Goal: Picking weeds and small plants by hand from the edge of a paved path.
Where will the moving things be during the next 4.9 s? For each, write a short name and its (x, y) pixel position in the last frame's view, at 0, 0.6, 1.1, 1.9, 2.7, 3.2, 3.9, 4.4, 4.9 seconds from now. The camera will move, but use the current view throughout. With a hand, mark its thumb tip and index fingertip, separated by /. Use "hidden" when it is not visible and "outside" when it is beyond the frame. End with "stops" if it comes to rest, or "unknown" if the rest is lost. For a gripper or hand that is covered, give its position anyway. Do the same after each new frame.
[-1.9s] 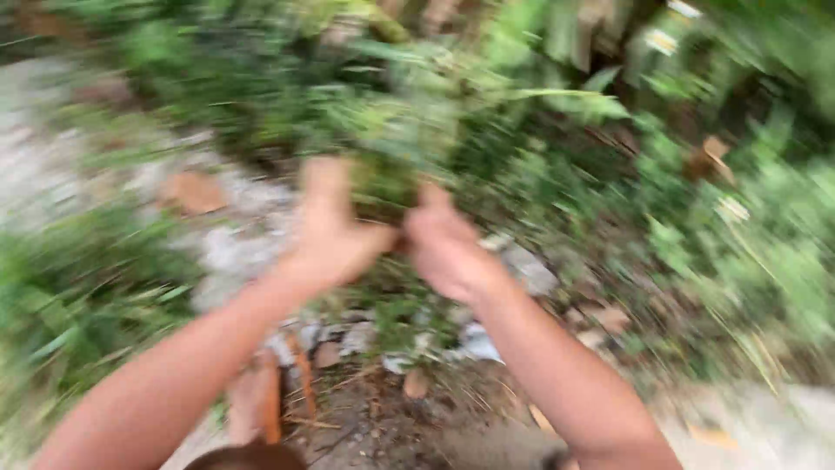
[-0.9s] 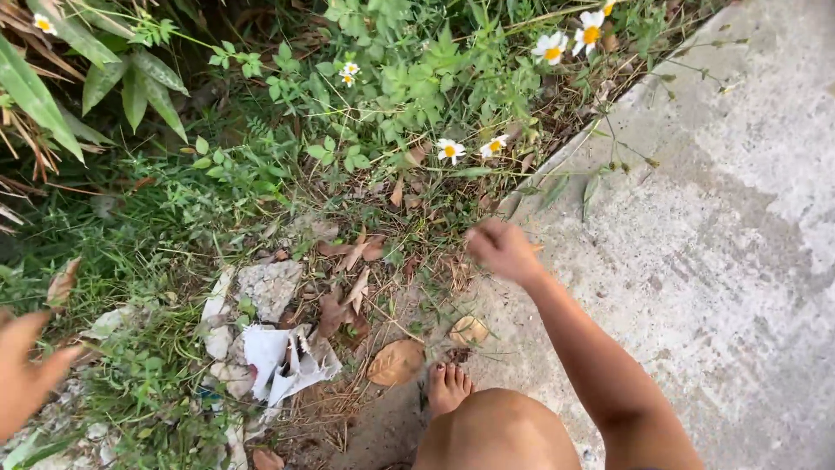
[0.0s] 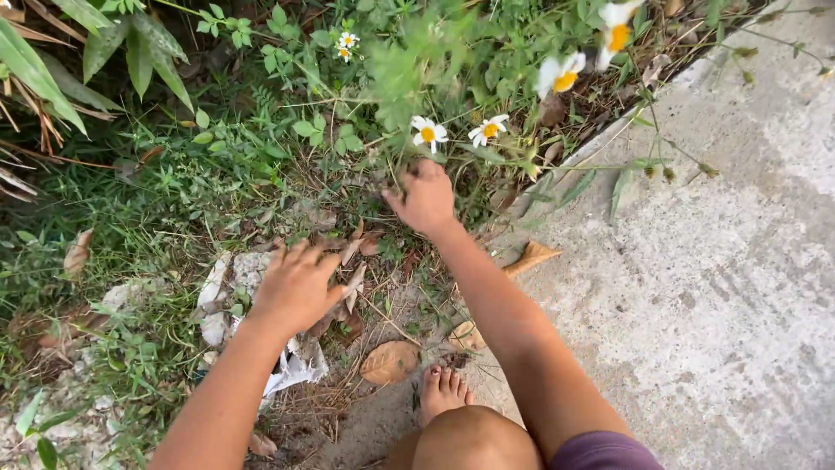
bunch of weeds with white flowers: (457, 137) (504, 161) (461, 141) (626, 253) (523, 139) (382, 67) (522, 156) (819, 18) (756, 17)
curled brown dry leaf: (531, 257) (531, 257) (531, 257) (591, 256) (603, 250) stops
left hand: (345, 287)/(334, 255) (405, 261)/(393, 224) (405, 293)/(403, 259) (410, 244)/(406, 233) (374, 269)/(366, 247) (306, 270)/(299, 250) (295, 211)/(285, 205) (376, 65)/outside (405, 94)/(389, 83)
right hand: (391, 195)/(409, 175) (577, 223)/(551, 256) (441, 171)/(447, 173) (696, 280)/(695, 301) (467, 175)/(467, 163) (352, 87)/(358, 75) (511, 190)/(504, 203) outside outside

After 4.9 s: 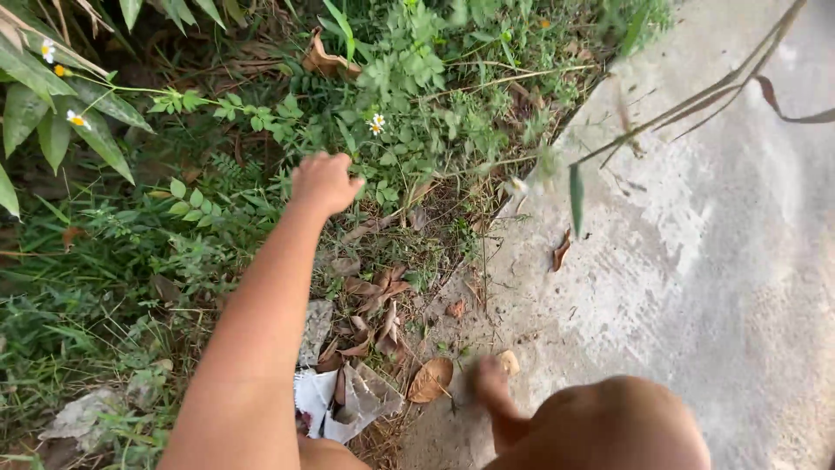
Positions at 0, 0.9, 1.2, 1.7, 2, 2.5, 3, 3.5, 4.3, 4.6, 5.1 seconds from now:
bunch of weeds with white flowers: (619, 139) (566, 132) (567, 142) (442, 157) (368, 143) (275, 172) (331, 152) (410, 182) (58, 387) outside (61, 469)
long grass stalk: hidden hidden (328, 198) (48, 389) outside (113, 394) (149, 358) (197, 311) hidden hidden hidden
leafy weed sprig: hidden hidden hidden hidden hidden hidden hidden hidden (369, 120) (369, 120) (311, 88)
left hand: (362, 184)/(340, 174) (391, 195)/(382, 184) (344, 205)/(345, 206) outside outside (99, 400)/(120, 409) (144, 369)/(159, 377) (222, 292)/(229, 301) outside/(6, 464) outside outside
right hand: outside/(683, 59) (555, 146)/(552, 171) (554, 160)/(554, 182) (438, 186)/(442, 180) (373, 192)/(376, 171) (309, 246)/(289, 209) (321, 177)/(334, 195) (436, 179)/(433, 199) (329, 242)/(324, 227) (344, 166)/(364, 132) (305, 112)/(309, 120)

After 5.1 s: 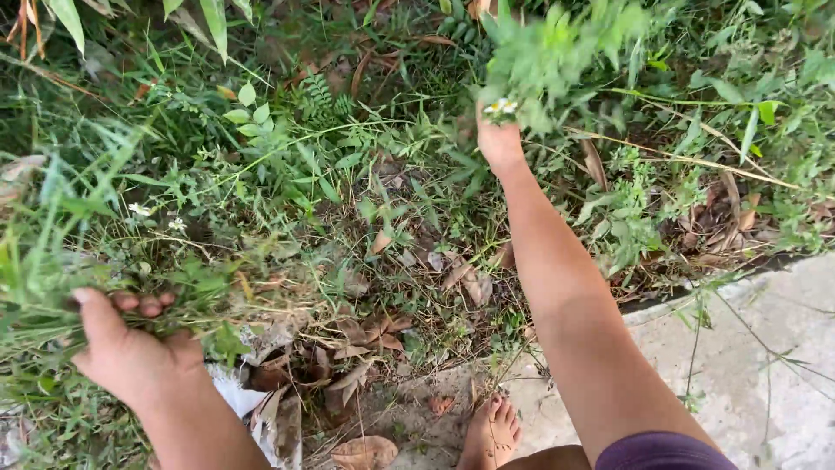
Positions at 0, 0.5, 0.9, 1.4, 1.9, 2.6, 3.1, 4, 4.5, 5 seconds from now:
bunch of weeds with white flowers: (130, 287) (216, 233) (391, 172) (461, 187) (187, 256) (279, 222) (404, 209) (154, 242) (158, 265) (164, 261)
small handful of green weeds: hidden hidden hidden hidden hidden hidden hidden hidden (462, 192) (379, 215)
leafy weed sprig: (528, 85) (565, 135) (674, 210) (586, 267) hidden hidden hidden hidden hidden hidden
left hand: (72, 292)/(103, 307) (223, 241)/(208, 248) (417, 190)/(413, 187) (499, 205)/(453, 173) (192, 193)/(172, 179) (312, 216)/(293, 197) (456, 218)/(441, 203) (107, 195)/(125, 194) (153, 246)/(159, 249) (169, 245)/(174, 247)
right hand: (483, 101)/(480, 109) (519, 161)/(500, 181) (598, 222)/(584, 234) (473, 294)/(484, 287) (582, 185)/(562, 193) (535, 153)/(520, 181) (443, 275)/(443, 278) (496, 183)/(490, 191) (463, 222)/(455, 133) (406, 219)/(403, 215)

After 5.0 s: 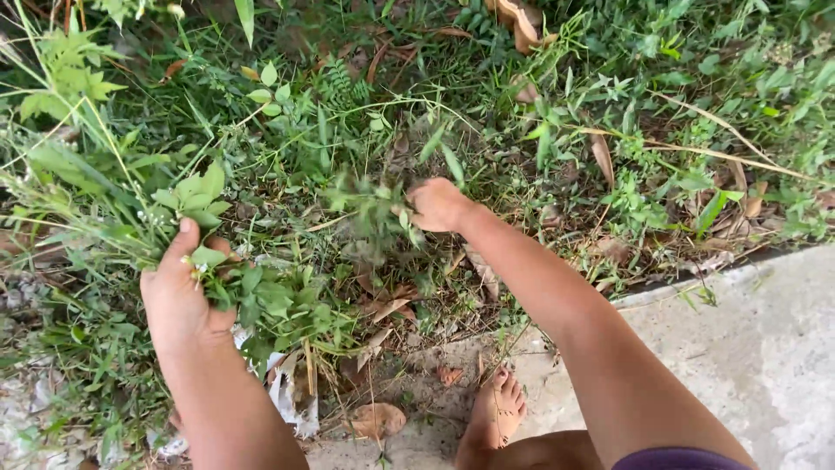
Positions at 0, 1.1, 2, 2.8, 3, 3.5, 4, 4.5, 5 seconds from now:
bunch of weeds with white flowers: (183, 235) (314, 174) (354, 162) (356, 187) (362, 192) (378, 188) (358, 193) (369, 199) (332, 217)
small handful of green weeds: (385, 202) outside (521, 283) (613, 153) (567, 147) (674, 173) (483, 205) (594, 219) (522, 119)
left hand: (188, 220)/(191, 223) (337, 165)/(329, 156) (377, 166)/(364, 160) (380, 195)/(375, 190) (389, 196)/(378, 187) (412, 192)/(390, 189) (380, 195)/(366, 188) (391, 195)/(376, 198) (356, 222)/(341, 209)
right hand: (411, 207)/(408, 203) outside (533, 295)/(530, 297) (598, 153)/(567, 171) (539, 174)/(529, 195) (605, 199)/(598, 223) (495, 219)/(495, 215) (557, 237)/(549, 279) (521, 144)/(545, 149)

